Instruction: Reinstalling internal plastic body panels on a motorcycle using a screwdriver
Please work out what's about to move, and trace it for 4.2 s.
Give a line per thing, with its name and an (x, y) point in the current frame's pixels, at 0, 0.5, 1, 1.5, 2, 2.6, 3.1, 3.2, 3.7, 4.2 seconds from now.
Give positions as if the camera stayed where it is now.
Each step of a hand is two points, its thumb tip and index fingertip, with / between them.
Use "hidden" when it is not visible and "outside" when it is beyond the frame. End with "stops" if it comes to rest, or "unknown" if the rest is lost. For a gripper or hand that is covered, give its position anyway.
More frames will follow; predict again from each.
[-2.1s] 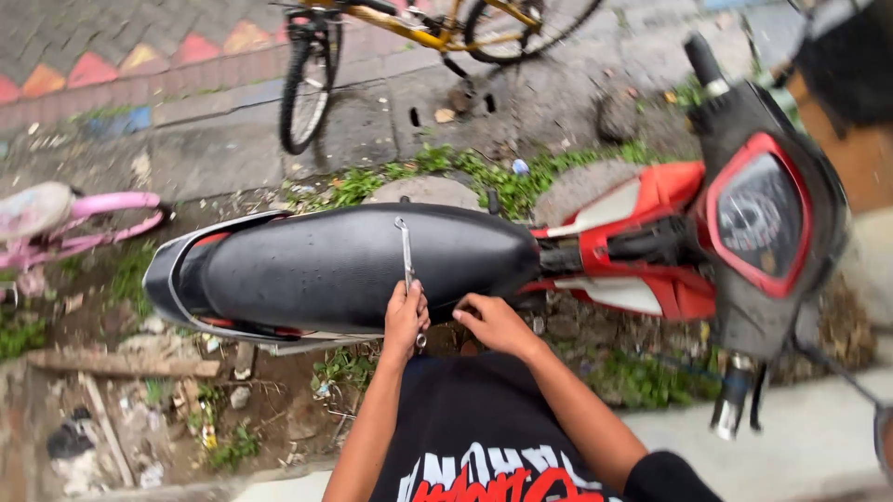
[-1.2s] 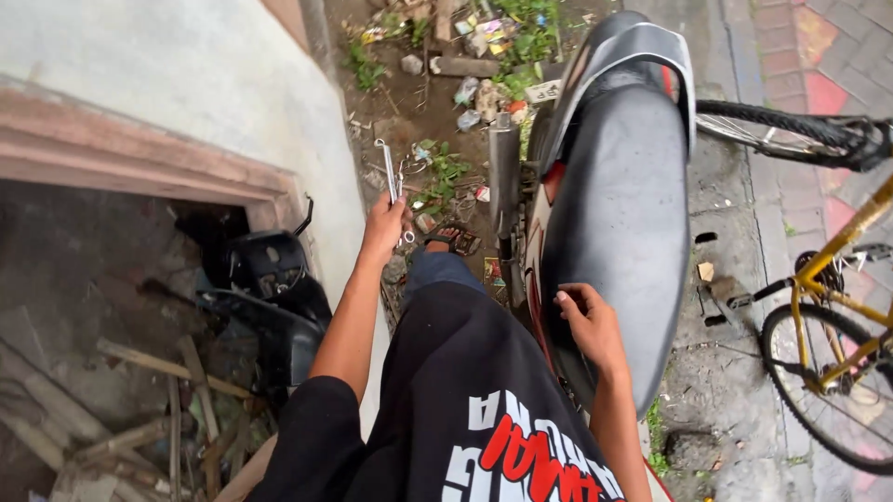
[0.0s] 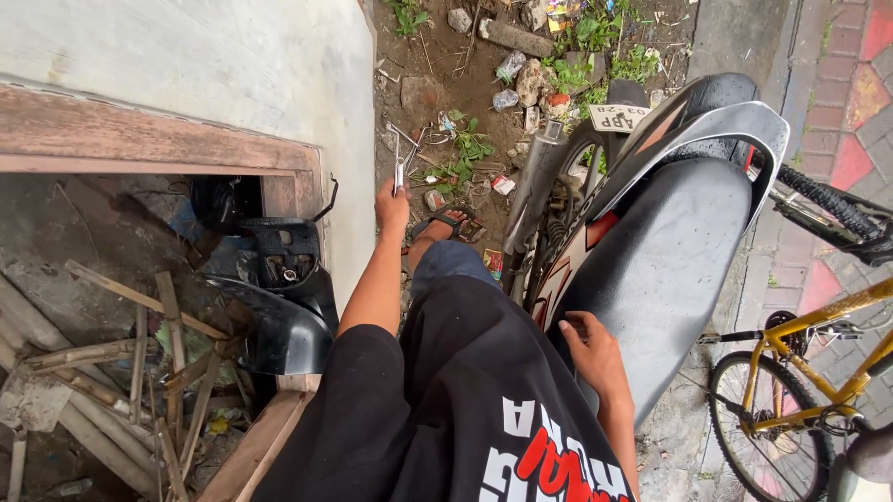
silver wrenches: (398, 170) (426, 174) (415, 178) stops
wide black plastic panel with cutouts: (279, 323) (279, 323) (279, 323) (279, 323) (283, 317) (285, 317) (292, 312) (293, 309) (289, 311) (241, 325)
left hand: (401, 188)/(394, 177) (429, 185)/(430, 175) (462, 177)/(469, 184) (395, 258)/(397, 221) (288, 340)/(264, 344) (294, 350)/(286, 358) (299, 342)/(294, 344) (316, 339)/(297, 343) (306, 355)/(284, 355) (224, 383)/(216, 379)
right hand: (561, 321)/(567, 315) (538, 270)/(544, 263) (455, 211)/(461, 210) (497, 250)/(501, 246) (466, 265)/(470, 259) (468, 267)/(472, 261) (466, 268)/(471, 261) stops

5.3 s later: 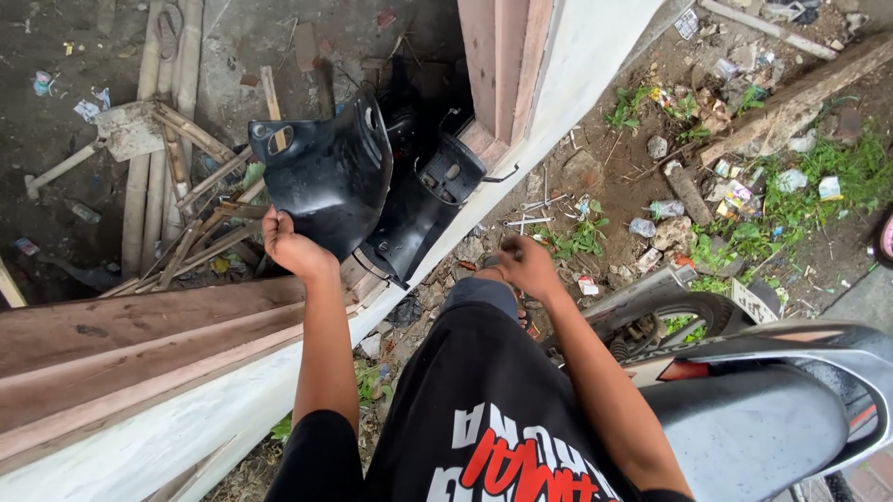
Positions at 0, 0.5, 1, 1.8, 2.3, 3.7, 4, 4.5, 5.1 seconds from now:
wide black plastic panel with cutouts: (329, 174) (330, 212) (327, 207) (325, 200) (312, 213) (372, 218) (367, 220) (379, 221) (390, 227)
curved black plastic center cover: (412, 226) (410, 223) (412, 227) (414, 218) (404, 230) (549, 240) (541, 243) (559, 240) (560, 248)
left hand: (281, 221)/(277, 208) (291, 257)/(291, 246) (286, 254)/(282, 244) (280, 243)/(278, 235) (272, 256)/(268, 248) (344, 254)/(338, 255) (345, 253)/(341, 254) (350, 256)/(343, 255) (357, 255)/(355, 259)
right hand: (494, 254)/(501, 247) (430, 219)/(443, 193) (440, 206)/(441, 204) (451, 202)/(450, 204) (435, 208)/(432, 208) (612, 258)/(606, 254) (603, 262)/(598, 257) (622, 262)/(617, 257) (621, 271)/(617, 265)

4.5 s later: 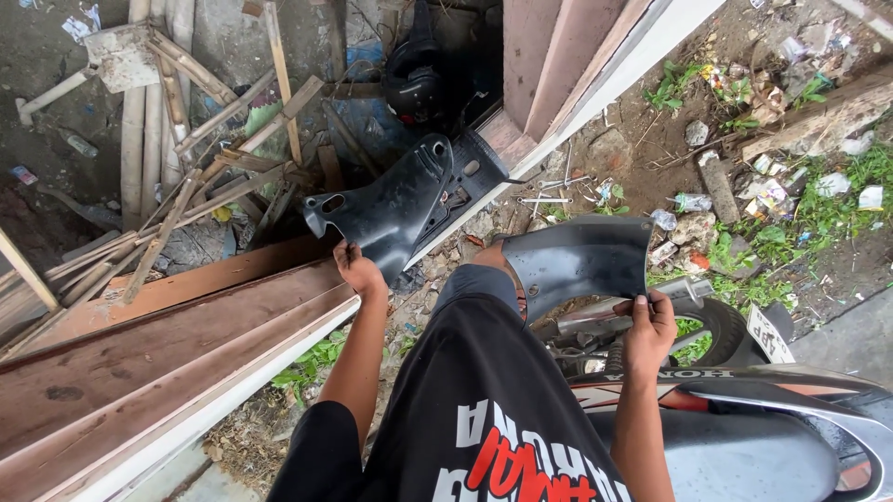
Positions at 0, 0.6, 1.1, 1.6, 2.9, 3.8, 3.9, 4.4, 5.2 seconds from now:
wide black plastic panel with cutouts: (386, 209) (398, 219) (394, 216) (394, 216) (430, 208) hidden hidden hidden hidden
curved black plastic center cover: (578, 259) (578, 269) (578, 274) (578, 270) (592, 258) (738, 337) (741, 320) (772, 357) outside
left hand: (353, 244)/(346, 243) (361, 246)/(359, 250) (366, 246)/(357, 242) (367, 247)/(356, 241) (430, 214)/(423, 198) (713, 278)/(701, 279) (718, 273)/(706, 268) (780, 309)/(751, 291) outside
right hand: (643, 299)/(639, 293) (641, 309)/(637, 302) (641, 314)/(639, 308) (639, 313)/(635, 307) (655, 304)/(651, 299) (761, 372)/(833, 371) (843, 435)/outside outside outside

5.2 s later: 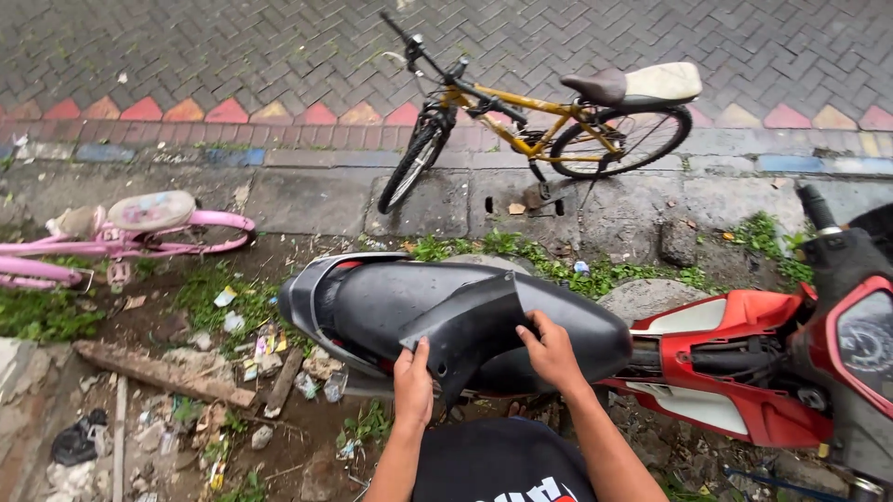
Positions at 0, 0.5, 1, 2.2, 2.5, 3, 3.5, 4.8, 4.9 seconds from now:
curved black plastic center cover: (469, 326) (621, 274) (643, 281) (672, 390) (669, 385) (662, 359) (648, 329) (626, 331) (623, 332)
left hand: (424, 339)/(430, 339) (552, 299)/(554, 285) (576, 301)/(577, 294) (634, 342)/(635, 323) (636, 335)/(634, 318) stops
right hand: (520, 327)/(522, 332) (647, 310)/(648, 302) (678, 322)/(680, 314) (704, 408)/(704, 409) (693, 399)/(692, 398) (682, 377)/(682, 374) (669, 351)/(667, 346) (658, 348)/(655, 346) (657, 349)/(654, 348)

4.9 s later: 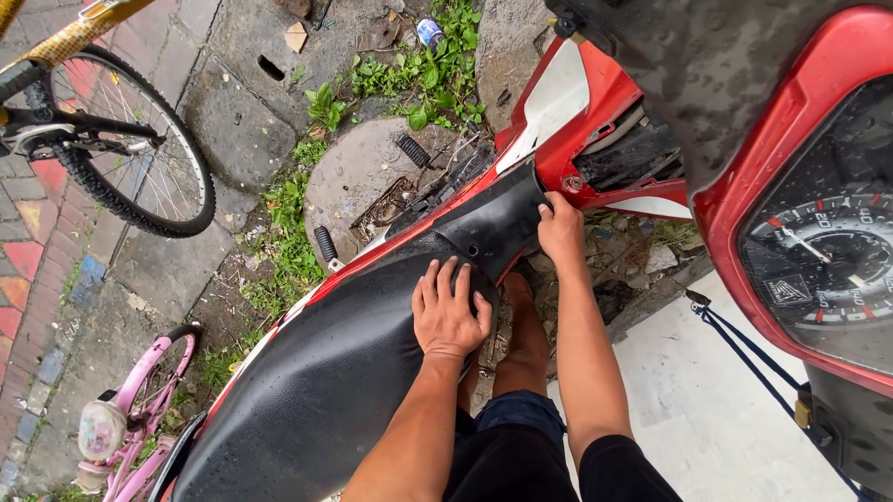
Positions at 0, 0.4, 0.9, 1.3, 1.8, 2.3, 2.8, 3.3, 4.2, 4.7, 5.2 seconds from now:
curved black plastic center cover: (493, 222) (492, 218) (501, 220) (499, 220) (499, 221) (506, 222) (495, 222) (509, 205) (501, 214) stops
right hand: (545, 208)/(544, 199) (541, 208)/(556, 203) (529, 245)/(552, 245) (535, 206)/(564, 217) (540, 209)/(566, 220) (477, 208)/(493, 169) (489, 202)/(510, 169) (458, 238)/(461, 203) (499, 221)/(497, 210) (493, 269)/(487, 250) (493, 262)/(488, 243)

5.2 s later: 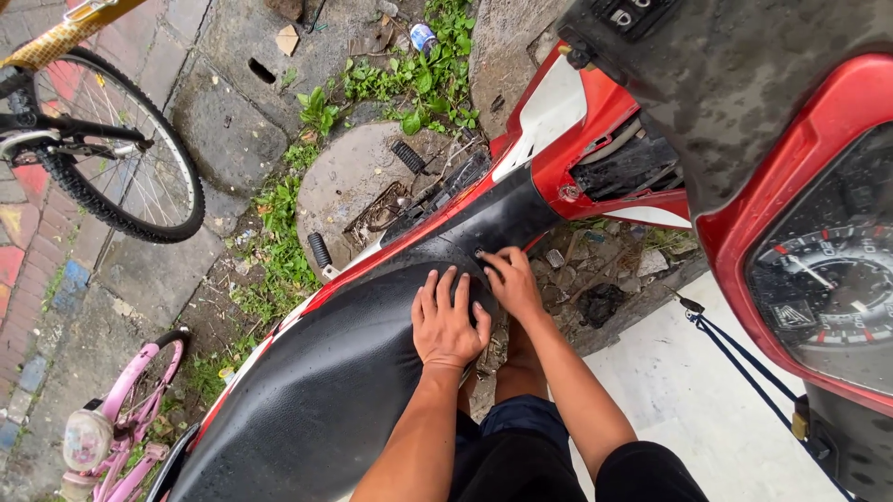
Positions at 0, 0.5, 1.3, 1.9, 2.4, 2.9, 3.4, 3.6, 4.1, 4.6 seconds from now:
curved black plastic center cover: (501, 222) (500, 218) (515, 239) (515, 239) (515, 239) (515, 239) (515, 239) (515, 239) (515, 239) hidden
left hand: (476, 304)/(468, 274) (476, 302)/(467, 273) (476, 302)/(468, 277) (477, 305)/(470, 281) (477, 308)/(471, 286) (331, 338)/(393, 286) outside outside outside outside
right hand: (488, 269)/(483, 250) (479, 262)/(477, 235) (504, 272)/(511, 248) (500, 264)/(512, 236) (517, 257)/(523, 238) (369, 449)/(366, 392) outside outside outside outside

